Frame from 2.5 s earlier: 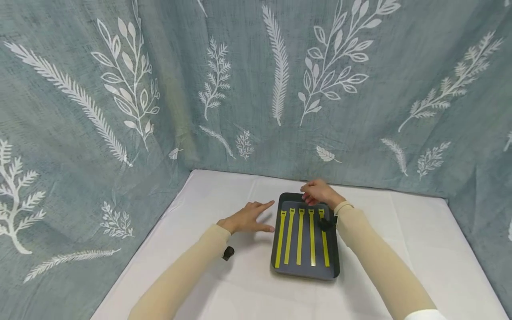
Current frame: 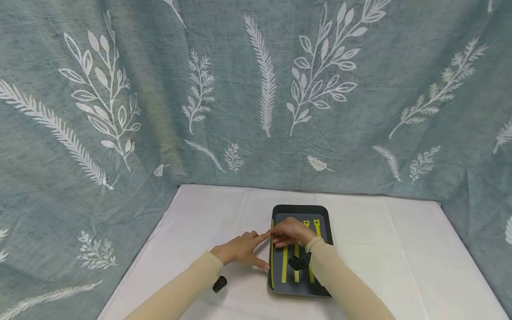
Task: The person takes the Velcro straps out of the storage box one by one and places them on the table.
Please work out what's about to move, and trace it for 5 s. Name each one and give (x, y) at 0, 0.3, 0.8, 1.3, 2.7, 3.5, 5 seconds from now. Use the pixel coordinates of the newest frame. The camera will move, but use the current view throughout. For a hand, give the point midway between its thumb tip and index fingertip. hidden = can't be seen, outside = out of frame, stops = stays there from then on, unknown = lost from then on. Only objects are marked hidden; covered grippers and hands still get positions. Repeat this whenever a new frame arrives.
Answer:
yellow Velcro strap: (272, 254) (272, 254) (278, 250) (285, 239) (297, 209) (288, 209) (343, 195)
yellow Velcro strap: (285, 254) (285, 254) (285, 254) (285, 254) (292, 232) (288, 248) (290, 246)
left hand: (260, 246) (260, 246) (261, 246) (263, 246) (265, 242) (280, 250) (266, 245)
right hand: (259, 230) (260, 230) (266, 226) (273, 214) (286, 188) (279, 187) (330, 171)

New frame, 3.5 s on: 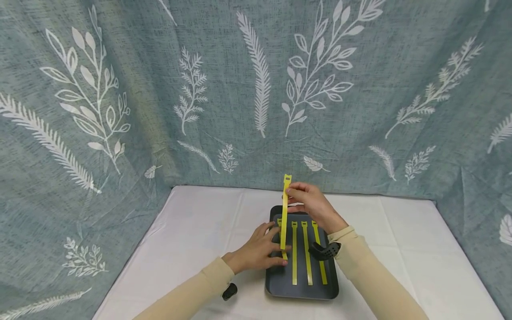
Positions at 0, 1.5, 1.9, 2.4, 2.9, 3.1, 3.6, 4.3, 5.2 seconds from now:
yellow Velcro strap: (284, 212) (341, 198) (354, 202) (356, 212) (350, 227) (348, 235) (347, 247) (349, 254) (347, 236)
left hand: (277, 253) (262, 248) (259, 247) unknown
right hand: (275, 189) (326, 172) (338, 176) (339, 187) (335, 202) (333, 210) (331, 222) (335, 231) (326, 202)

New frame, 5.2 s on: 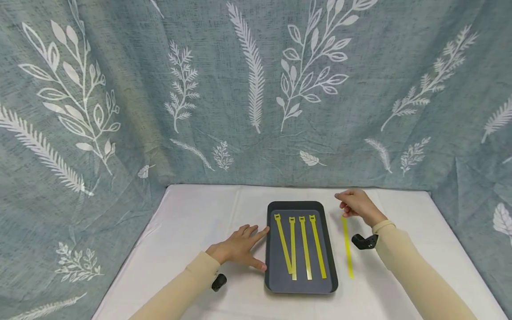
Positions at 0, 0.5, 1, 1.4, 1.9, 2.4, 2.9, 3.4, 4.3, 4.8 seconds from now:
yellow Velcro strap: (284, 244) (284, 244) (284, 244) (280, 245) (278, 245) (279, 245) (278, 246) (275, 246) (275, 250) (278, 257)
yellow Velcro strap: (306, 247) (306, 247) (306, 247) (306, 247) (306, 247) (306, 247) (306, 247) (306, 247) (301, 243) (299, 239)
left hand: (258, 244) (257, 245) (258, 244) (257, 244) (258, 245) (272, 261) (272, 265) (270, 264) (270, 267) (271, 272)
right hand: (323, 197) (286, 192) (275, 213) (270, 220) (269, 220) (270, 225) (270, 233) (274, 233) (270, 227) (270, 223)

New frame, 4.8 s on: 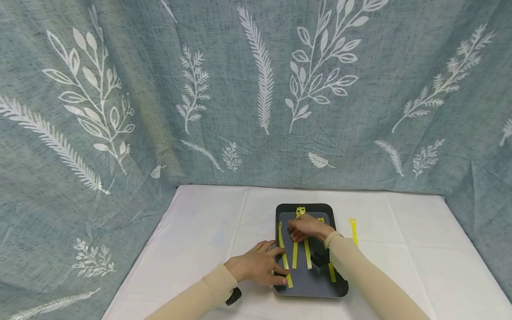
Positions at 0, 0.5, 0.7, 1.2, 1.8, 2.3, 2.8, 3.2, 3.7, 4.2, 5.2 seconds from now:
yellow Velcro strap: (306, 242) (308, 249) (307, 246) (308, 247) (314, 238) (312, 212) (306, 213) (306, 211) (306, 207) (317, 202) (357, 199)
left hand: (278, 274) (280, 257) (286, 257) (288, 258) (288, 261) (289, 260) (289, 258) (271, 242) (265, 249) stops
right hand: (278, 225) (281, 231) (289, 227) (294, 230) (301, 222) (301, 200) (295, 201) (295, 198) (296, 193) (307, 187) (342, 184)

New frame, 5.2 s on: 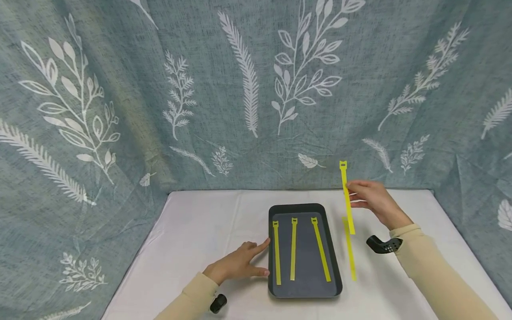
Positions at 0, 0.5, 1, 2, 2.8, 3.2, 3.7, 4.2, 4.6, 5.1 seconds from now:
yellow Velcro strap: (347, 198) (363, 208) (365, 218) (364, 239) (364, 234) (351, 241) stops
right hand: (332, 183) (346, 192) (350, 201) (348, 226) (350, 226) (354, 225) (357, 220) (335, 198) (301, 198) (278, 208)

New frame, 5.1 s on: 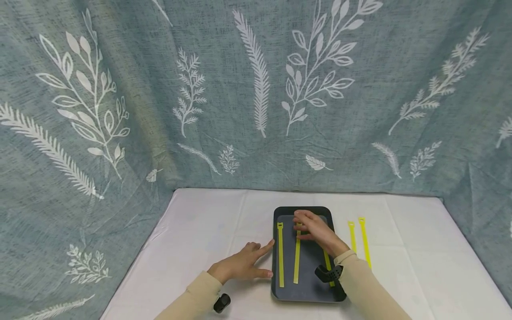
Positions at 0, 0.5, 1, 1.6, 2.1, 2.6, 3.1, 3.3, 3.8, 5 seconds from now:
yellow Velcro strap: (281, 254) (281, 254) (281, 254) (277, 255) (275, 255) (276, 255) (281, 242) (287, 233) (306, 222) (355, 209)
right hand: (284, 209) (276, 222) (273, 231) (264, 236) (262, 235) (264, 233) (269, 217) (275, 209) (292, 196) (339, 182)

